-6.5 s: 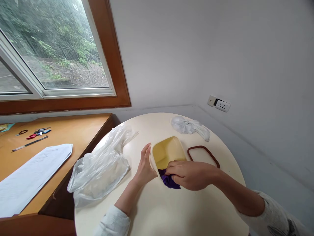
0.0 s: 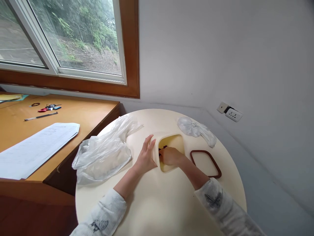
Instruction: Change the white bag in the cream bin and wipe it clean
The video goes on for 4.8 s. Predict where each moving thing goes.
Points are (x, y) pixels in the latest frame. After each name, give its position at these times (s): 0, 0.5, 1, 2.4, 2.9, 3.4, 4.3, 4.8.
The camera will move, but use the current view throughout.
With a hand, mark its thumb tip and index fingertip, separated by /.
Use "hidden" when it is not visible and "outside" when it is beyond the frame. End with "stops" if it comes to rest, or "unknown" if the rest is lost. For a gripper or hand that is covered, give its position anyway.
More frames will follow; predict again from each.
purple cloth: (162, 151) (166, 166) (159, 156) (158, 152) hidden hidden (175, 158) (147, 160)
left hand: (163, 161)/(155, 139) (161, 160)/(152, 135) (156, 152)/(157, 141) (167, 165)/(157, 139) stops
right hand: (162, 158)/(160, 159) (176, 171)/(160, 166) (165, 163)/(158, 153) (161, 157)/(158, 159) unknown

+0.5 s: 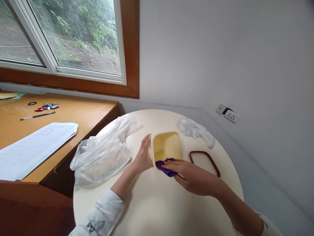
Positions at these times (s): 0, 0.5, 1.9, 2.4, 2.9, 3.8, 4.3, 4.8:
cream plastic bin: (167, 148) (170, 152) (170, 149) (171, 148) (171, 149) (167, 146) (168, 144) (169, 141)
purple cloth: (166, 167) (158, 157) (158, 153) hidden hidden (175, 158) (147, 161) (146, 136)
left hand: (161, 161)/(152, 136) (155, 153)/(157, 141) (167, 166)/(157, 139) (168, 166)/(159, 141) (168, 166)/(160, 141) (167, 164)/(154, 136) unknown
right hand: (176, 172)/(160, 167) (165, 164)/(157, 154) (161, 158)/(158, 160) unknown

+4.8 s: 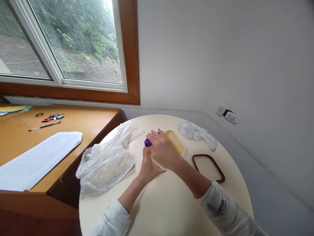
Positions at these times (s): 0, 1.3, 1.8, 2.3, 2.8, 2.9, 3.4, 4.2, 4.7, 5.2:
cream plastic bin: (171, 146) (167, 148) (160, 142) stops
purple cloth: (148, 142) (171, 168) (183, 163) (186, 163) (197, 142) (196, 143) (197, 148) (195, 154) (194, 157) (176, 175)
brown square bin rim: (209, 168) (209, 168) (209, 168) (209, 168) (209, 168) (209, 168) (209, 168) (208, 167) (207, 168) (194, 191)
left hand: (167, 164)/(151, 141) (168, 163)/(150, 139) (163, 155)/(146, 134) (162, 155)/(145, 136) (161, 155)/(145, 138) (161, 155)/(145, 138) (161, 155)/(146, 138) (159, 154)/(147, 138) (155, 155)/(143, 140) (178, 195)/(182, 192)
right hand: (153, 144)/(145, 137) (175, 175)/(166, 162) (190, 158)/(182, 155) (189, 157)/(184, 158) (199, 138)/(195, 137) (197, 139)/(194, 139) (200, 144)/(198, 141) (204, 156)/(198, 148) (198, 156)/(192, 153) (181, 172)/(174, 171)

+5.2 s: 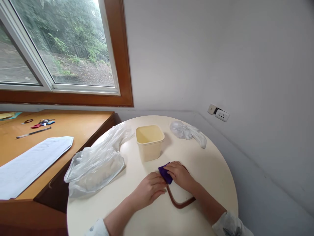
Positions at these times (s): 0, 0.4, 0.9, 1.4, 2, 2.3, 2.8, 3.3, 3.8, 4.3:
purple cloth: (165, 173) (167, 171) (173, 169) (172, 170) (173, 169) (171, 168) (174, 171) (191, 161) (194, 155) (191, 151)
brown square bin rim: (180, 187) (177, 190) (170, 182) (174, 189) (168, 181) (169, 181) (163, 172) (162, 171) (162, 171) (163, 174)
left hand: (164, 192)/(168, 189) (169, 198)/(167, 197) (174, 199)/(167, 201) (167, 191)/(165, 195) (160, 193)/(157, 196) (173, 199)/(168, 204) (173, 187)/(170, 192) (171, 186)/(168, 191) (169, 186)/(168, 190) (166, 185)/(164, 191)
right hand: (170, 170)/(163, 169) (171, 168)/(166, 169) (179, 168)/(176, 167) (178, 170)/(174, 169) (179, 169)/(175, 168) (177, 167)/(175, 168) (181, 172)/(178, 174) (194, 159)/(191, 160) (199, 149)/(194, 151) (196, 153)/(195, 148)

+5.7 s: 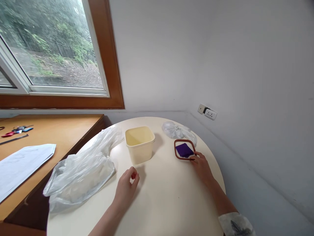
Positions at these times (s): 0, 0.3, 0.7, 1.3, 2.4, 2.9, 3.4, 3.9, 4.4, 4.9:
large loose white plastic bag: (82, 173) (82, 173) (82, 173) (82, 173) (82, 173) (82, 173) (85, 175) (90, 174) (104, 187) (126, 212)
left hand: (137, 175)/(136, 180) (136, 177)/(134, 181) (128, 175)/(126, 180) (127, 175)/(124, 182) (126, 183)/(126, 184) (126, 188)/(128, 188) (104, 152)/(92, 143) (95, 172)/(89, 156) (98, 183)/(102, 157) (109, 199)/(123, 174)
right hand: (193, 160)/(189, 159) (192, 161)/(189, 158) (189, 163)/(188, 159) (182, 171)/(183, 175) (181, 169)/(181, 167) (182, 169)/(182, 169) (182, 170)/(182, 170) (183, 171)/(182, 171) (181, 176)/(184, 181) (153, 201)/(160, 201)

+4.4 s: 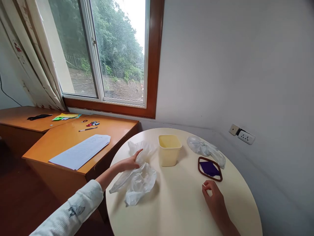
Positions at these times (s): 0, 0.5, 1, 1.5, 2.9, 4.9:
large loose white plastic bag: (138, 173) (155, 196) (176, 183) (178, 153) (184, 126) (176, 142)
left hand: (139, 166)/(142, 150) (153, 173)/(159, 163) (162, 160)/(171, 165) (171, 172)/(173, 162) (175, 144)/(170, 132) (174, 140)/(172, 139)
right hand: (205, 186)/(207, 192) (178, 195)/(183, 197) unknown

